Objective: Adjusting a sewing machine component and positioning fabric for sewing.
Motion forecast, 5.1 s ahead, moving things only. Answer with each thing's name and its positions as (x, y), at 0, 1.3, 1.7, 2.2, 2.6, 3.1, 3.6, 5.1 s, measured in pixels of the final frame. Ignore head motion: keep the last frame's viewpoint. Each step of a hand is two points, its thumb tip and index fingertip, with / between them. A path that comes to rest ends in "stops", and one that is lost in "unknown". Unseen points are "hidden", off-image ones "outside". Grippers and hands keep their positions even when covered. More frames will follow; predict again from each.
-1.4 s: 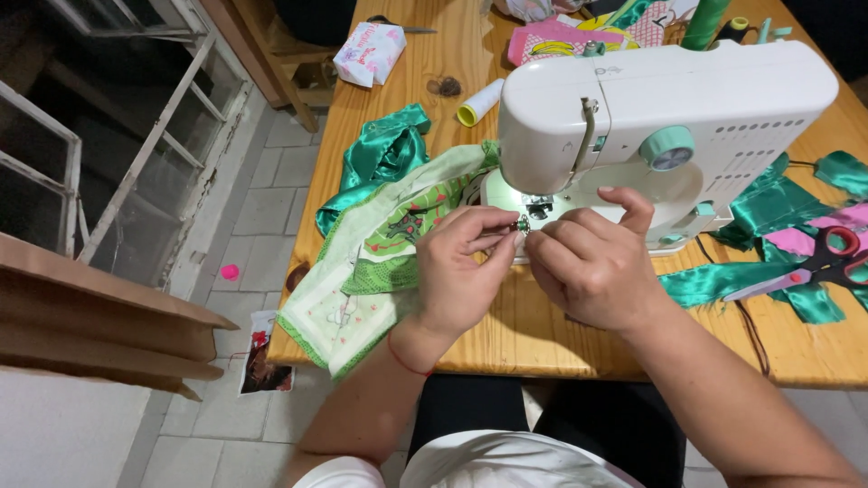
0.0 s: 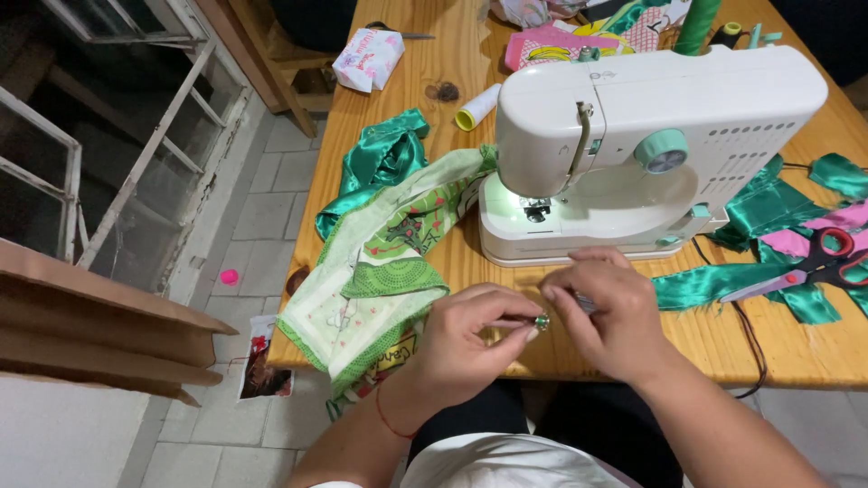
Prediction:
small metal bobbin with green thread: (541, 323) (544, 272) (537, 267) (541, 275) (530, 251) (541, 296) (528, 314) (522, 280)
left hand: (533, 328)/(541, 315) (535, 277)/(544, 263) (527, 273)/(535, 259) (535, 281)/(542, 259) (526, 256)/(534, 236) (534, 308)/(537, 282) (520, 319)/(532, 305) (519, 291)/(518, 267)
right hand: (552, 288)/(546, 297) (558, 267)/(557, 264) (552, 275)/(554, 276) (556, 236)/(551, 250) (545, 239)/(541, 248) (544, 250)/(538, 254) (561, 315)/(539, 322) (542, 281)/(537, 278)

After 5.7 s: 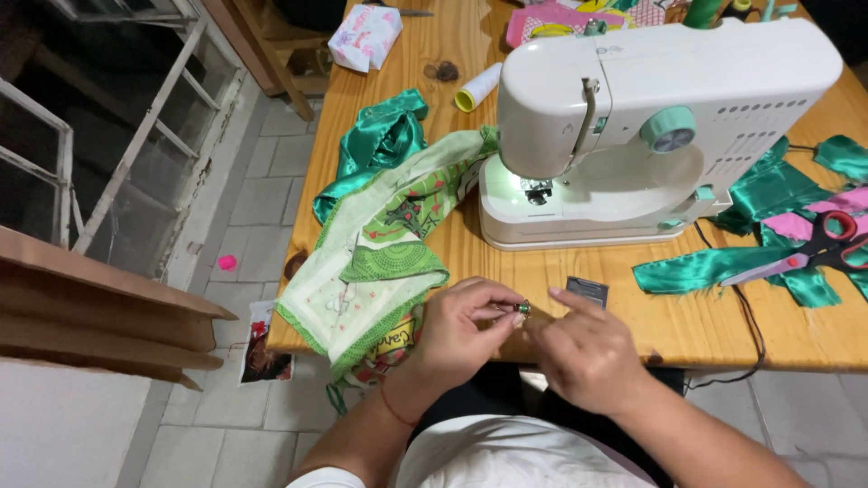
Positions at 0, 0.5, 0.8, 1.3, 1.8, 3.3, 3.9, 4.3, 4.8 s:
small metal bobbin with green thread: (523, 309) (529, 244) (551, 245) (544, 176) (536, 147) (558, 198) (533, 180) (536, 167) (532, 173)
white sewing machine: (654, 126) (654, 126) (654, 126) (636, 93) (624, 55) stops
left hand: (515, 317)/(522, 300) (522, 253)/(525, 233) (544, 254)/(547, 232) (545, 185)/(544, 163) (532, 155)/(533, 139) (554, 207)/(559, 183) (527, 183)/(531, 164) stops
right hand: (535, 333)/(536, 337) (542, 270)/(540, 268) (554, 233)/(548, 237) (553, 171)/(547, 169) (549, 139)/(543, 140) (550, 165)/(545, 159) (529, 221)/(535, 238) (529, 201)/(534, 211) (559, 194)/(548, 200)

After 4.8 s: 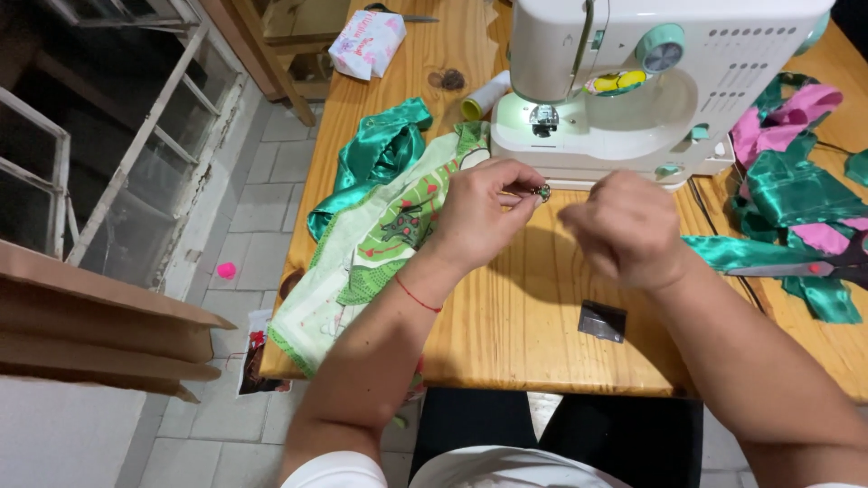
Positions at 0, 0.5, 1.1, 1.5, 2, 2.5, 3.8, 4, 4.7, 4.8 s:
small metal bobbin with green thread: (544, 192) (534, 177) (554, 209) (555, 201) (558, 210) (552, 200) (557, 208) (538, 193) (551, 191) (542, 185)
left hand: (536, 197)/(543, 180) (532, 184)/(529, 162) (544, 212)/(555, 203) (550, 208)/(552, 181) (549, 215)/(563, 198) (545, 208)/(554, 188) (553, 214)/(554, 188) (530, 198)/(533, 176) (543, 197)/(547, 176) (534, 193)/(539, 173)
right hand: (575, 219)/(562, 224) (568, 199)/(575, 218) (622, 169)/(604, 177) (568, 193)/(572, 203) (594, 176)/(583, 190) (576, 194)/(569, 204) (562, 167)/(557, 164) (545, 213)/(542, 218) (550, 207)/(546, 210) (550, 223)/(546, 225)

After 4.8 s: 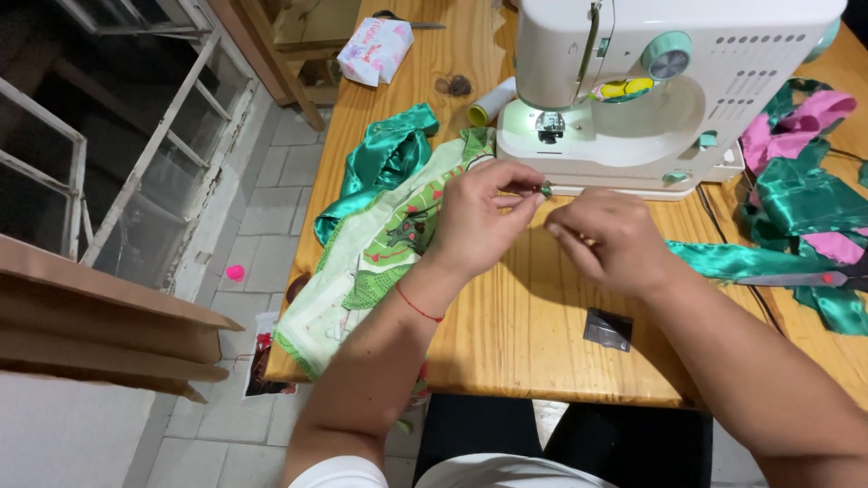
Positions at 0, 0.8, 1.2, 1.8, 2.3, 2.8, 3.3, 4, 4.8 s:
small metal bobbin with green thread: (545, 190) (547, 197) (551, 201) (562, 223) (549, 221) (573, 234) (557, 206) (568, 217) (551, 202)
left hand: (537, 197)/(541, 177) (539, 204)/(547, 183) (544, 209)/(550, 191) (553, 226)/(561, 208) (540, 224)/(547, 205) (565, 241)/(575, 220) (550, 213)/(554, 189) (559, 222)/(565, 200) (546, 207)/(547, 182)
right hand: (553, 228)/(549, 229) (559, 227)/(557, 231) (570, 209)/(570, 217) (570, 188)/(569, 195) (539, 260)/(535, 283) (572, 207)/(560, 213) (562, 223)/(569, 244) (568, 187)/(569, 194) (554, 181)/(543, 169)

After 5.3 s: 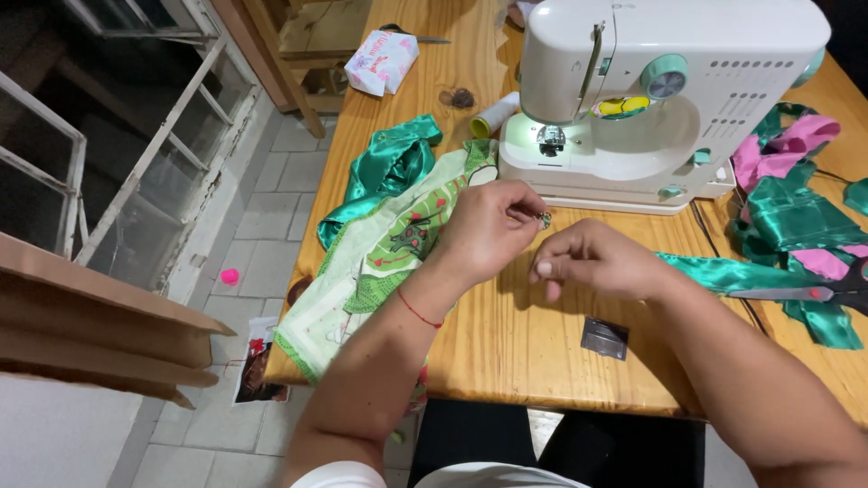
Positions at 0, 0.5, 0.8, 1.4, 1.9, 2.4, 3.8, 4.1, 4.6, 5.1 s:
small metal bobbin with green thread: (544, 220) (546, 200) (568, 223) (548, 198) (549, 197) (557, 198) (568, 197) (564, 202) (569, 213) (542, 183)
left hand: (534, 223)/(544, 207) (537, 207)/(544, 188) (561, 229)/(567, 208) (540, 205)/(541, 185) (541, 203)/(540, 183) (553, 201)/(550, 184) (564, 206)/(570, 182) (566, 208)/(565, 191) (568, 215)/(571, 201) (540, 191)/(535, 172)
right hand: (536, 267)/(539, 287) (539, 245)/(549, 253) (569, 202)/(566, 208) (559, 224)/(564, 242) (551, 218)/(552, 225) (574, 191)/(565, 195) (583, 183)/(575, 182) (582, 188)/(573, 192) (582, 188)/(576, 186) (536, 215)/(535, 215)

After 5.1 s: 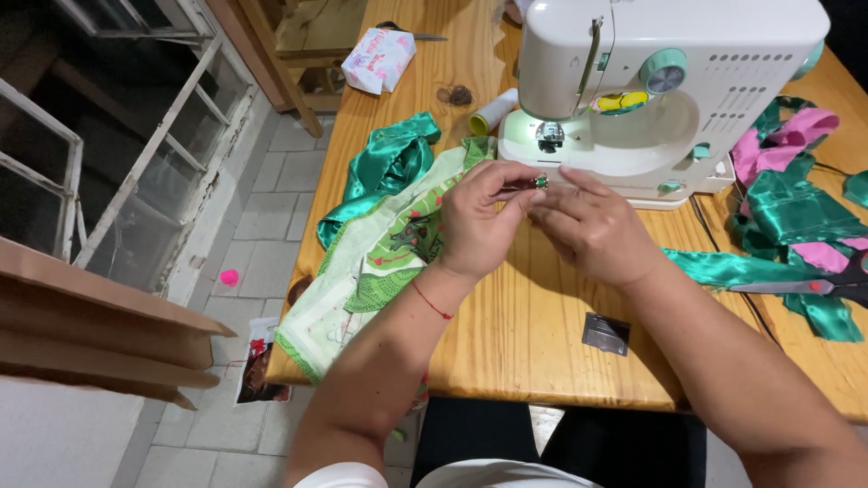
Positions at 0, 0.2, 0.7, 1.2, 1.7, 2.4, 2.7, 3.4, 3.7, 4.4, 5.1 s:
small metal bobbin with green thread: (541, 182) (546, 191) (558, 200) (554, 203) (554, 197) (560, 210) (549, 200) (559, 202) (575, 224) (550, 198) (570, 216)
left hand: (539, 190)/(534, 171) (545, 198)/(542, 178) (561, 209)/(557, 189) (554, 211)/(551, 188) (556, 204)/(552, 183) (560, 219)/(557, 191) (547, 210)/(545, 188) (560, 209)/(556, 188) (575, 227)/(574, 213) (554, 207)/(550, 191) (572, 224)/(566, 201)
right hand: (535, 214)/(534, 214) (547, 246)/(549, 248) (561, 215)/(566, 231) (561, 214)/(566, 221) (565, 207)/(562, 213) (567, 185)/(558, 184) (534, 259)/(536, 270) (558, 225)/(557, 232) (586, 190)/(584, 196) (565, 215)/(569, 226) (572, 190)/(576, 196)

